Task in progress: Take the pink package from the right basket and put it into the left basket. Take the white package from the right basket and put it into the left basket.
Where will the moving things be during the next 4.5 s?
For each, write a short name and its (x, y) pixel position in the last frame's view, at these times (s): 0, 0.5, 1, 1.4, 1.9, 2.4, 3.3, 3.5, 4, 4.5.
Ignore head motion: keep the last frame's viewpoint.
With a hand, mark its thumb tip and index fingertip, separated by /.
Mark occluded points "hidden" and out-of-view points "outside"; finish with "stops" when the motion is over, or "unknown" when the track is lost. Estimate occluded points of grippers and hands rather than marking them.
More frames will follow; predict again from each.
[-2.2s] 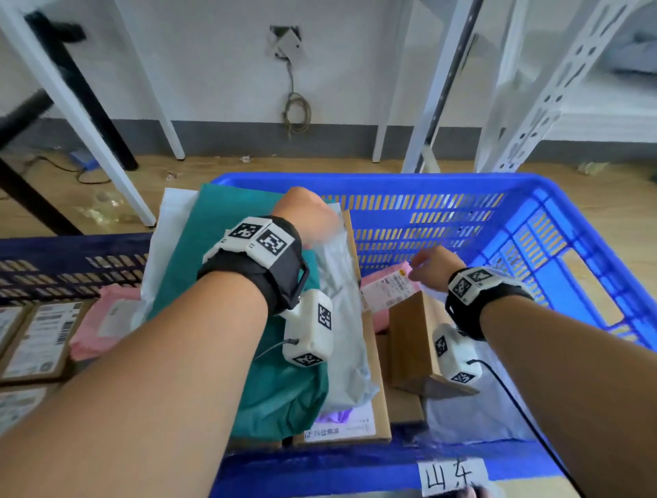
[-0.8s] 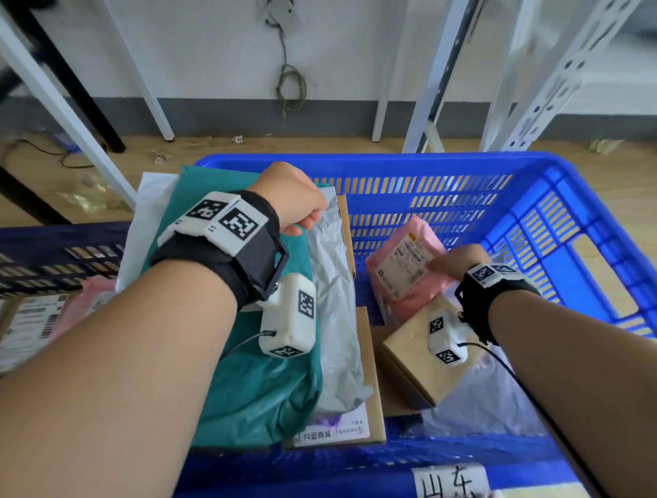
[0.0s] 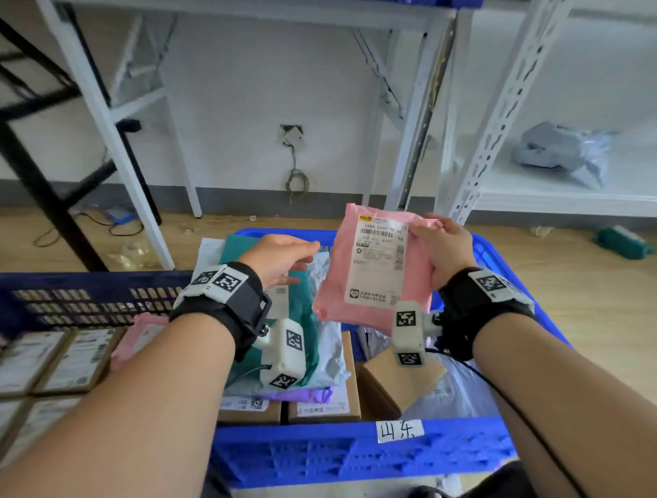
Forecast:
pink mailer with white label: (375, 267) (340, 267) (332, 262) (254, 261) (57, 302) (113, 374) (137, 408) (121, 395) stops
left hand: (320, 244)/(317, 252) (328, 261)/(323, 256) (315, 254)/(313, 249) (239, 230)/(233, 213) (65, 278)/(67, 272) (86, 375)/(76, 383) (114, 371)/(99, 363) (124, 339)/(108, 334) (313, 258)/(309, 249) (392, 291)/(386, 278)
right hand: (408, 222)/(415, 216) (369, 229)/(373, 225) (353, 238)/(355, 228) (278, 222)/(275, 216) (115, 269)/(126, 246) (158, 310)/(161, 300) (168, 294)/(162, 295) (201, 277)/(193, 276) (380, 283)/(374, 277) (458, 327)/(457, 319)

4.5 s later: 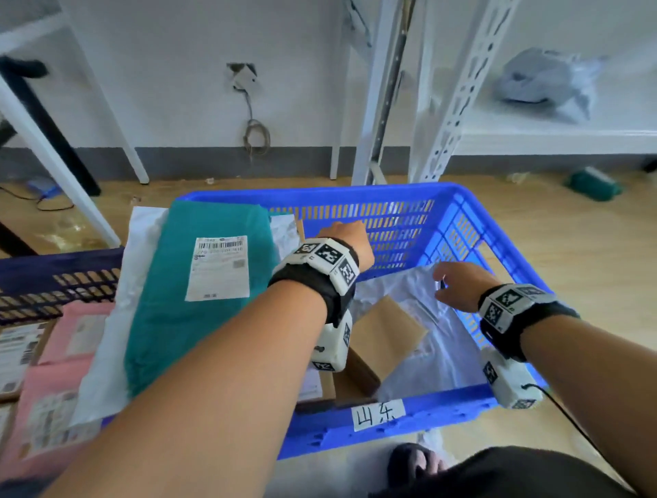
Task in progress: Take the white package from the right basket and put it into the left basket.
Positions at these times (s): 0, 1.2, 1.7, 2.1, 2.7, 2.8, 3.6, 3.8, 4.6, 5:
grey-white mailer with yellow-marked label: (431, 329) (416, 319) (426, 305) (470, 210) (415, 166) (402, 163) (346, 156) (309, 181) (204, 269) (213, 270)
left hand: (367, 255)/(359, 240) (371, 297)/(368, 295) (373, 284)/(361, 276) (350, 252)/(343, 252) (352, 207)/(349, 223) (340, 210)/(338, 216) (281, 176)/(281, 173) (252, 177)/(250, 180) (152, 261)/(145, 259) (198, 209)/(202, 202)
right hand: (439, 288)/(438, 279) (420, 335)/(430, 334) (445, 274)/(451, 279) (479, 226)/(480, 226) (460, 183)/(468, 181) (456, 182)/(468, 177) (396, 202)/(396, 192) (371, 205)/(372, 195) (288, 241)/(286, 235) (338, 234)/(341, 241)

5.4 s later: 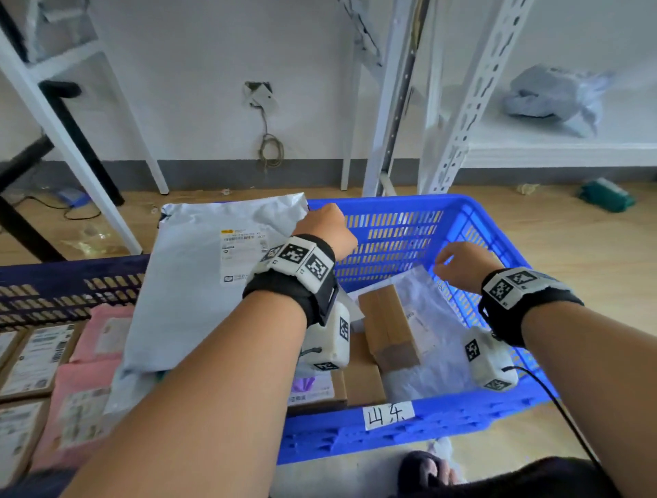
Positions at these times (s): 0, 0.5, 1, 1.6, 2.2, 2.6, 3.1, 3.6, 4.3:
grey-white mailer with blue-marked label: (431, 334) (431, 334) (421, 339) (437, 312) (448, 248) (424, 207) (400, 205) (345, 201) (235, 253)
left hand: (346, 237)/(340, 223) (364, 261)/(363, 257) (376, 288)/(371, 294) (378, 270)/(375, 272) (346, 239)/(347, 239) (357, 206)/(346, 223) (356, 213)/(343, 208) (295, 203)/(280, 189) (167, 253)/(143, 249)
right hand: (440, 268)/(444, 272) (432, 309)/(446, 305) (436, 339)/(462, 322) (442, 301)/(453, 299) (505, 218)/(506, 202) (499, 200)/(487, 194) (476, 199)/(464, 196) (404, 187)/(403, 197) (309, 226)/(301, 230)

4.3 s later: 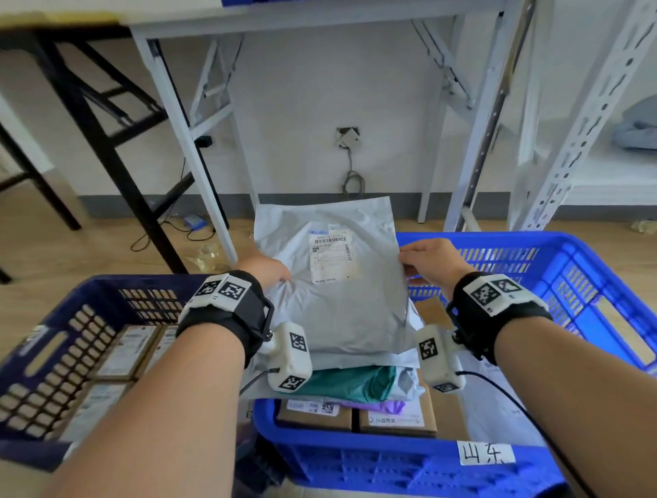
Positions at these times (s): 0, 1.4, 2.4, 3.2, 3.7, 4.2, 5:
grey-white mailer with blue-marked label: (334, 277) (301, 277) stops
grey-white mailer with barcode label: (493, 406) (493, 406) (507, 405) (527, 372) (572, 276) (531, 217) (508, 196)
left hand: (283, 274)/(264, 269) (414, 266)/(420, 264) (413, 265)/(423, 266) (426, 259)/(433, 257) (453, 249)/(443, 248) (491, 227)/(448, 234) (461, 202)/(432, 215)
right hand: (402, 258)/(395, 261) (525, 385)/(548, 365) (526, 395)/(538, 404) (528, 328)/(540, 329) outside (622, 196)/(611, 204) (562, 193)/(553, 199)

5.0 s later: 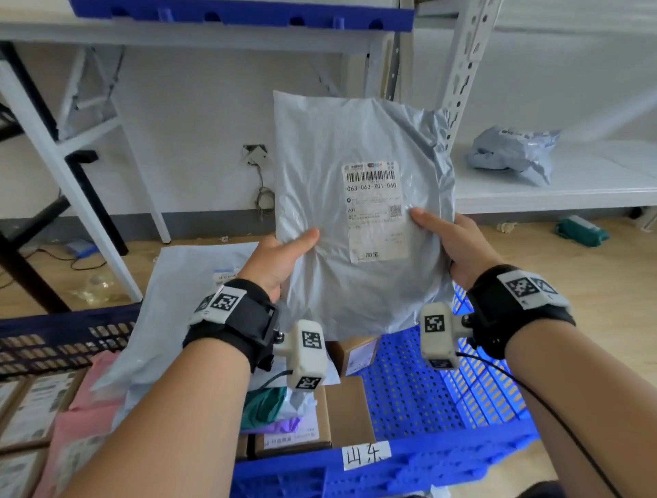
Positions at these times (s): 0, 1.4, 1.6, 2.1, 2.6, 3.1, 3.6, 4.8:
grey-white mailer with blue-marked label: (185, 303) (185, 303) (185, 303) (185, 303) (185, 303) (185, 303) (243, 310) (318, 260)
grey-white mailer with barcode label: (364, 216) (426, 344) (418, 362) (409, 381) (411, 397) stops
left hand: (327, 223)/(315, 233) (305, 269)/(311, 266) (308, 277)/(314, 273) (306, 277)/(313, 274) (305, 274)/(310, 271) (246, 260)/(253, 260) (191, 300)/(172, 300) (272, 250)/(257, 223)
right hand: (409, 212)/(408, 215) (453, 321)/(452, 322) (441, 336)/(448, 339) (436, 355)/(448, 343) (407, 344)/(412, 343) (355, 286)/(360, 296) (287, 286)/(303, 309) (365, 274)/(360, 260)

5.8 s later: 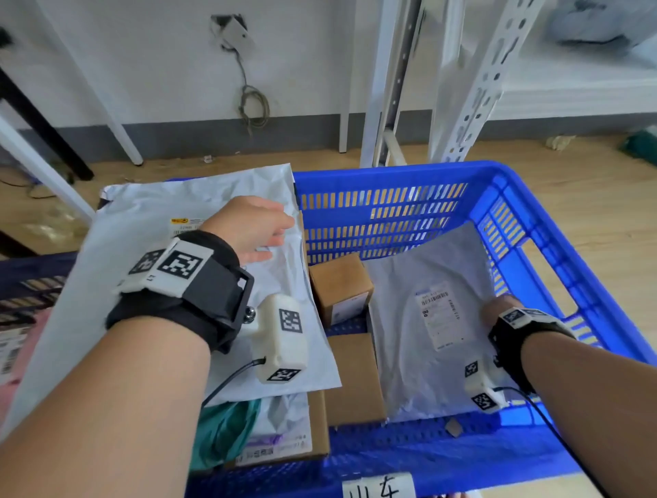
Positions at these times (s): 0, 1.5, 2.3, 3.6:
grey-white mailer with yellow-marked label: (133, 267) (224, 266) (217, 201) (430, 323)
grey-white mailer with blue-marked label: (431, 323) (413, 397) (413, 397) hidden
left hand: (291, 220)/(287, 207) (119, 247)/(115, 248) (134, 180)/(127, 165) (263, 204)/(265, 202)
right hand: (485, 314)/(493, 311) (241, 232)/(289, 211) (244, 184)/(255, 180) (470, 292)/(485, 282)

